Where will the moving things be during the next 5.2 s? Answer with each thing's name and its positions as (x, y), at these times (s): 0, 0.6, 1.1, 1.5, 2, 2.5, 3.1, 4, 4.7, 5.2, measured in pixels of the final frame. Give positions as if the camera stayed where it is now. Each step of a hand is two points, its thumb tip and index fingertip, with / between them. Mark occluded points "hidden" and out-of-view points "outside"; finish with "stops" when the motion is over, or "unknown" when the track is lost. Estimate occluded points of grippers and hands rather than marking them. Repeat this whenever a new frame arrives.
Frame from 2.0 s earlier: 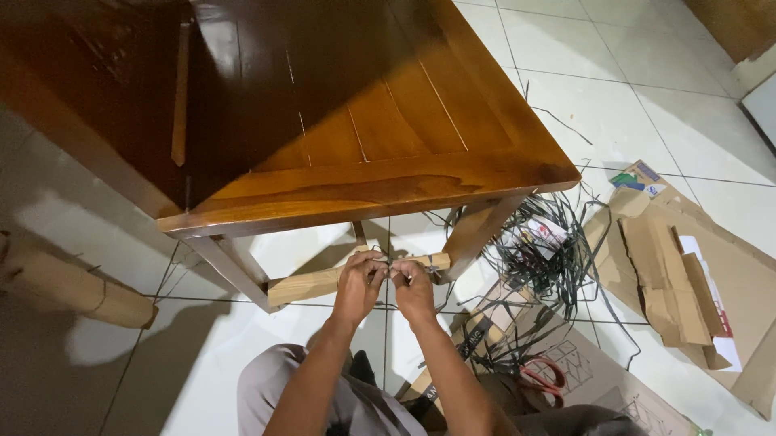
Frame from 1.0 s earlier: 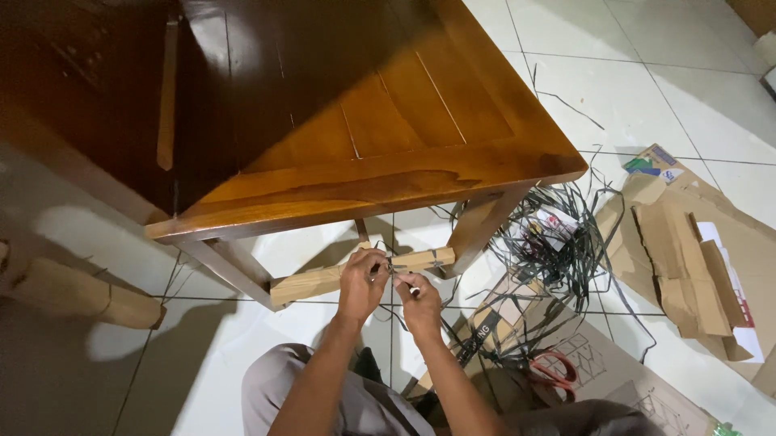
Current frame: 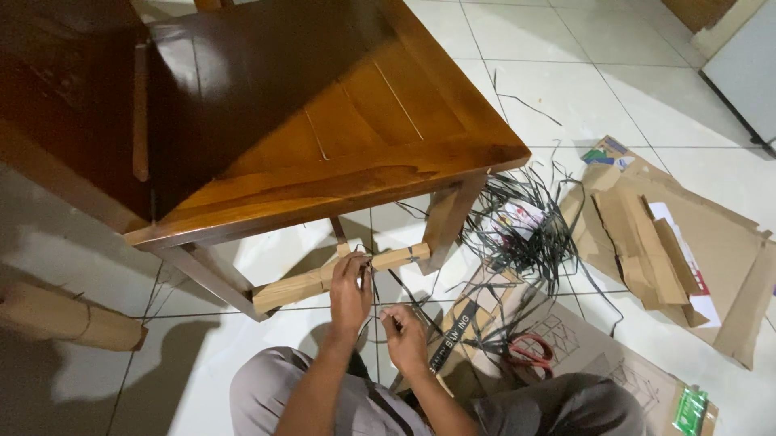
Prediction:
red-handled scissors: (519, 346) (519, 346) (505, 353) (525, 341) (511, 347) (524, 341) (412, 332) (386, 309) stops
left hand: (363, 269)/(368, 259) (421, 320)/(429, 319) (431, 331)/(431, 325) (395, 298)/(387, 294) (400, 306)/(401, 305) (381, 297)/(384, 294) (364, 297)/(364, 297) stops
right hand: (385, 315)/(383, 316) (478, 341)/(472, 333) (518, 360)/(514, 340) (522, 348)/(527, 324) (510, 357)/(508, 350) (515, 358)/(519, 338) (399, 340)/(400, 330) (385, 317)/(390, 318) (384, 313)/(395, 318) (382, 310)/(393, 315)

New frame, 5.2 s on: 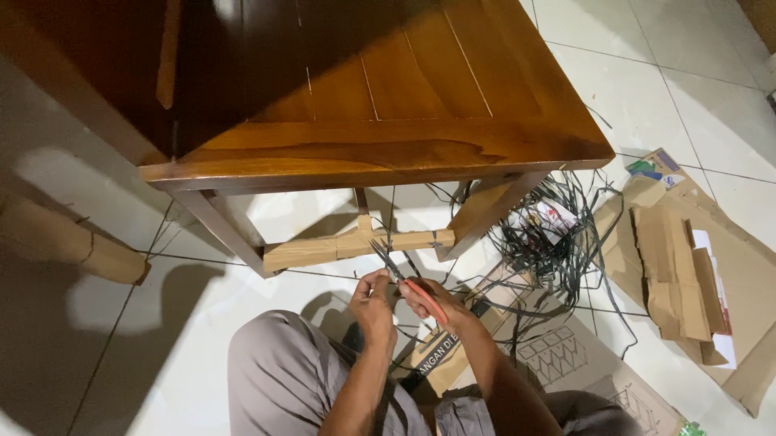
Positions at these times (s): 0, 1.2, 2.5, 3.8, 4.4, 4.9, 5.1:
red-handled scissors: (406, 283) (407, 288) (484, 335) stops
black plastic string: hidden hidden (436, 331) (404, 330) (388, 326) (337, 275) (334, 270)
left hand: (386, 274)/(385, 271) (374, 275)/(374, 273) (421, 321)/(422, 321) (301, 251)/(307, 245) (321, 256)/(310, 254) (322, 266)/(312, 258) (321, 269)/(314, 235)
right hand: (398, 288)/(409, 294) (398, 297)/(407, 302) (452, 358)/(445, 338) (416, 343)/(406, 347) (396, 336)/(386, 339) (349, 283)/(346, 281) (336, 270)/(328, 272)

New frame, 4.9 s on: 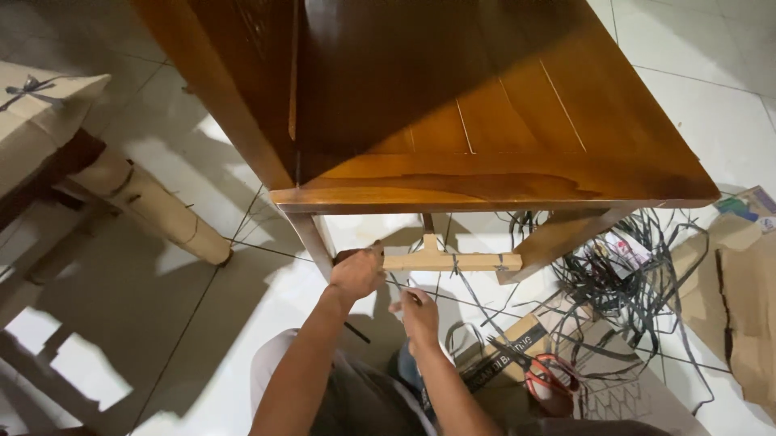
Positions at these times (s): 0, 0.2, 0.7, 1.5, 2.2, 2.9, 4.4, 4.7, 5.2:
black plastic string: (395, 285) (391, 280) (380, 270) (377, 277) (379, 278) (378, 280) (376, 273) stops
left hand: (382, 274)/(372, 265) (383, 277)/(379, 245) (387, 256)/(374, 246) (377, 236)/(384, 248) (373, 284)/(379, 292) (375, 290)/(379, 289) (367, 274)/(366, 274) (374, 275)/(373, 277) (376, 280)/(379, 282)
right hand: (406, 294)/(403, 292) (394, 280)/(386, 280) (383, 273)/(387, 276) (384, 285)/(378, 282) (385, 295)/(379, 291) (391, 288)/(384, 281) (383, 288)/(377, 277) (383, 292)/(382, 283) (385, 289)/(382, 280)

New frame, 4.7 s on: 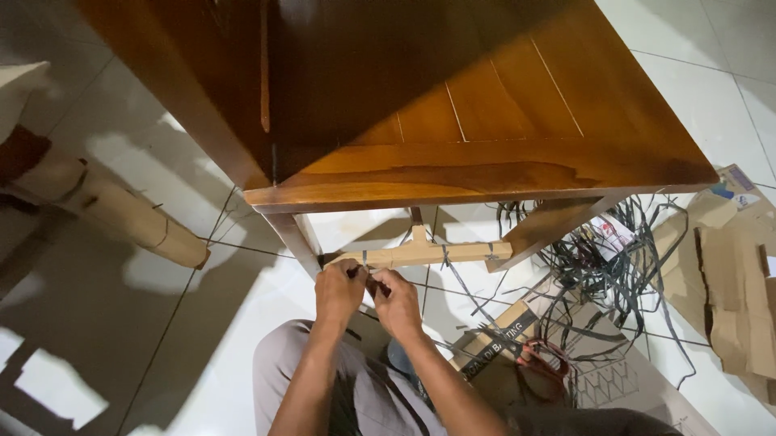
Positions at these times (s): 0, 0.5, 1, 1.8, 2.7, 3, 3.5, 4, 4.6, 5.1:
left hand: (363, 268)/(362, 271) (366, 274)/(368, 275) (360, 275)/(363, 276) (361, 274)/(363, 270) (352, 254)/(354, 260) (351, 250)/(353, 253) (366, 245)/(369, 251) (363, 241)/(369, 253) (359, 243)/(363, 245) (361, 237)/(366, 243)
right hand: (373, 285)/(371, 276) (375, 281)/(371, 273) (371, 272)/(373, 274) (373, 272)/(370, 270) (380, 253)/(376, 260) (383, 277)/(376, 284) (374, 280)/(372, 280) (380, 285)/(376, 278) (377, 284)/(373, 287) (389, 283)/(382, 275)

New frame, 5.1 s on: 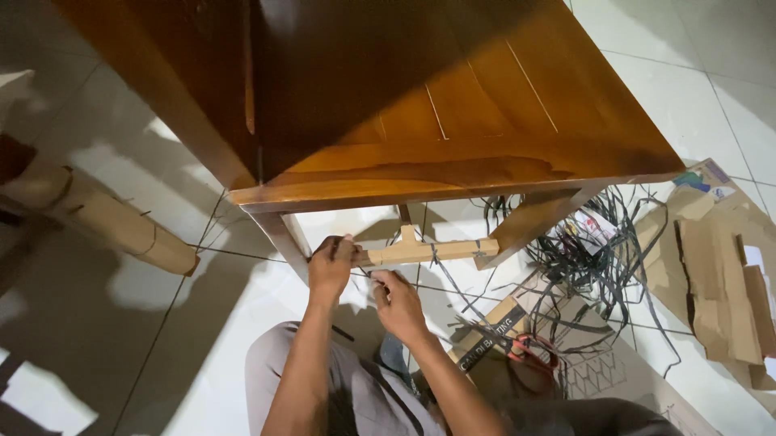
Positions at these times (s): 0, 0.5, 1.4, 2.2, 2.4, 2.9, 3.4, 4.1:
left hand: (350, 239)/(356, 244) (357, 253)/(353, 245) (356, 253)/(360, 246) (352, 260)/(355, 248) (351, 263)/(353, 247) (352, 263)/(346, 247) (346, 267)/(338, 244) (350, 265)/(352, 263)
right hand: (379, 284)/(372, 275) (384, 262)/(382, 256) (366, 282)/(359, 273) (363, 270)/(357, 270) (360, 265)/(355, 265) (360, 258)/(363, 256) (359, 265)/(357, 261) (364, 266)/(361, 263)

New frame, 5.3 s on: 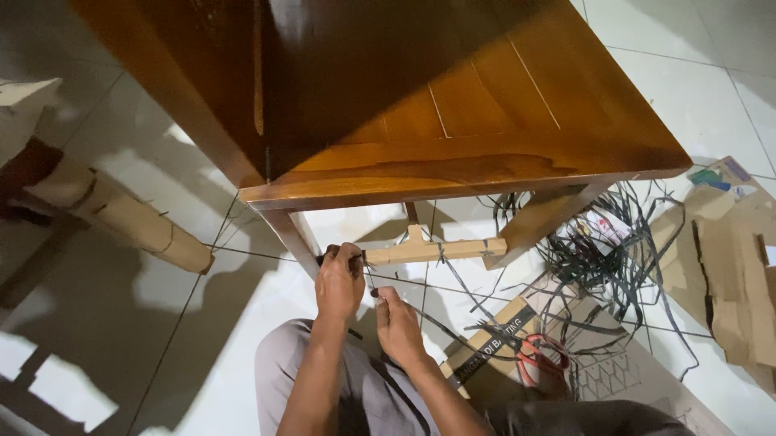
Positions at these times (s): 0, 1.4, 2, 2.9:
red-handled scissors: (527, 346) (535, 344) (528, 344) (402, 317)
left hand: (356, 260)/(358, 256) (405, 296)/(414, 296) (388, 287)/(384, 285) (363, 284)/(363, 281)
right hand: (382, 302)/(375, 296) (518, 360)/(511, 347) (530, 361)/(537, 337) (394, 325)/(401, 322)

